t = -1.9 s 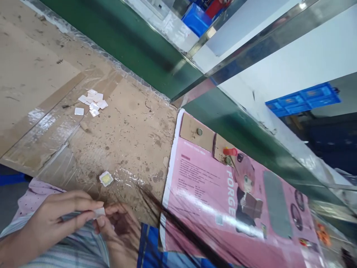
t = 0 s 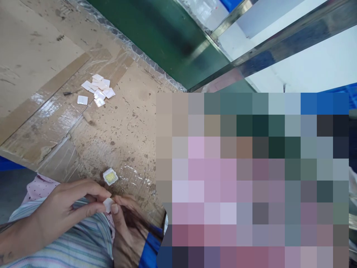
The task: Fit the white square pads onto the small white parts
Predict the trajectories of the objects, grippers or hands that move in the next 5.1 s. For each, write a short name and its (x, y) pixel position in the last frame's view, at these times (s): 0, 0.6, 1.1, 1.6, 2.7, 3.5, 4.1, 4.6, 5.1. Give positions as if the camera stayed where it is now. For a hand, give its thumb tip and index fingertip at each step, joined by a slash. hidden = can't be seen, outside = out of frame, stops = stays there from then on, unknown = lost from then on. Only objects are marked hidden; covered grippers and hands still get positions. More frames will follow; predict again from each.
white square pad: (108, 205) (109, 197) (112, 181) (113, 180) (114, 177) stops
left hand: (102, 201)/(108, 197) (99, 184)/(105, 186) (102, 181)/(111, 170) (98, 184)/(111, 180) (100, 184)/(112, 179) (102, 184)/(112, 175) unknown
right hand: (112, 203)/(110, 201) (110, 200)/(113, 192) (112, 181)/(115, 180) (109, 184)/(113, 181) (110, 182)/(116, 170) (111, 179)/(112, 172) (113, 177)/(112, 175) (115, 180)/(113, 175) (114, 186)/(118, 165)

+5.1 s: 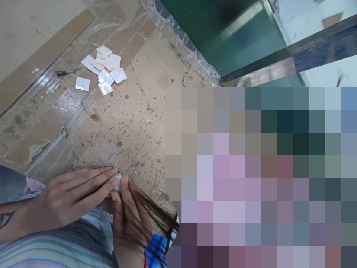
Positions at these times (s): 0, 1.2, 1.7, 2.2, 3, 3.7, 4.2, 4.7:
left hand: (95, 194)/(116, 184) (89, 201)/(112, 187) (86, 192)/(114, 184) unknown
right hand: (116, 198)/(122, 172) (112, 209)/(114, 181) (115, 208)/(117, 179) (116, 209)/(116, 180) (113, 209)/(120, 182) (120, 181)/(115, 182) (122, 180)/(116, 185) (121, 179)/(115, 183)

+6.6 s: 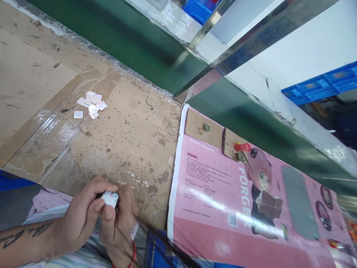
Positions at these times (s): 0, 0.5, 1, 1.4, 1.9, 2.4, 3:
small white part with yellow centre: (110, 199) (114, 200) (115, 201) (115, 201) (120, 193) (199, 169) (191, 170)
small white part with yellow centre: hidden hidden hidden hidden (7, 105) (7, 105) (59, 147)
pile of white square pads: (93, 103) (93, 103) (93, 103) (93, 103) (93, 103) (93, 103) (84, 108)
right hand: (106, 207)/(104, 200) (113, 210)/(108, 196) (123, 218)/(109, 202) (120, 204)/(112, 199) (116, 199)/(113, 191) (191, 167)/(191, 168) (71, 114)/(77, 98)

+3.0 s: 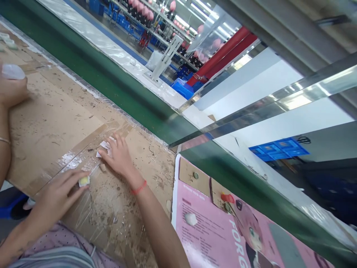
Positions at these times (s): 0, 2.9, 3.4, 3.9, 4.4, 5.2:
small white part with yellow centre: (84, 180) (120, 223) (120, 223) (120, 223) (120, 223) (122, 220)
white square pad: hidden (120, 251) (118, 257) (120, 245) (116, 249) (121, 226)
pile of white square pads: (106, 147) (140, 206) stops
left hand: (86, 185)/(89, 175) (116, 240)/(124, 242) unknown
right hand: (97, 152)/(103, 139) (122, 254)/(119, 249) (118, 261)/(115, 262) (121, 253)/(120, 243) (114, 265)/(124, 241) (122, 234)/(122, 219)

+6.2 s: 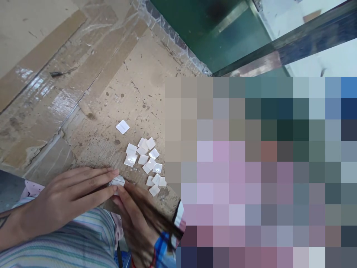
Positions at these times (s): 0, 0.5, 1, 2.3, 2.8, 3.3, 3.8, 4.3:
left hand: (94, 196)/(113, 192) (93, 195)/(114, 188) (106, 188)/(115, 175) unknown
right hand: (119, 199)/(119, 183) (115, 197)/(117, 183) (118, 197)/(117, 183) (124, 193)/(119, 182) (119, 195)/(116, 181) (120, 192)/(117, 183) (121, 190)/(119, 183) (128, 183)/(124, 179)

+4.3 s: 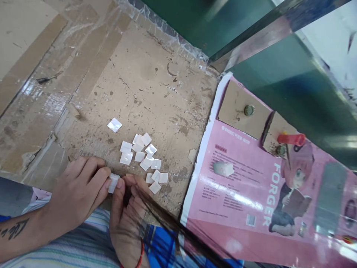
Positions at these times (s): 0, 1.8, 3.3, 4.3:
left hand: (106, 176)/(107, 178) (103, 172)/(106, 181) (84, 182)/(105, 183) (90, 174)/(93, 181)
right hand: (123, 182)/(119, 178) (115, 178)/(116, 180) (117, 181)/(114, 181) (117, 199)/(110, 184)

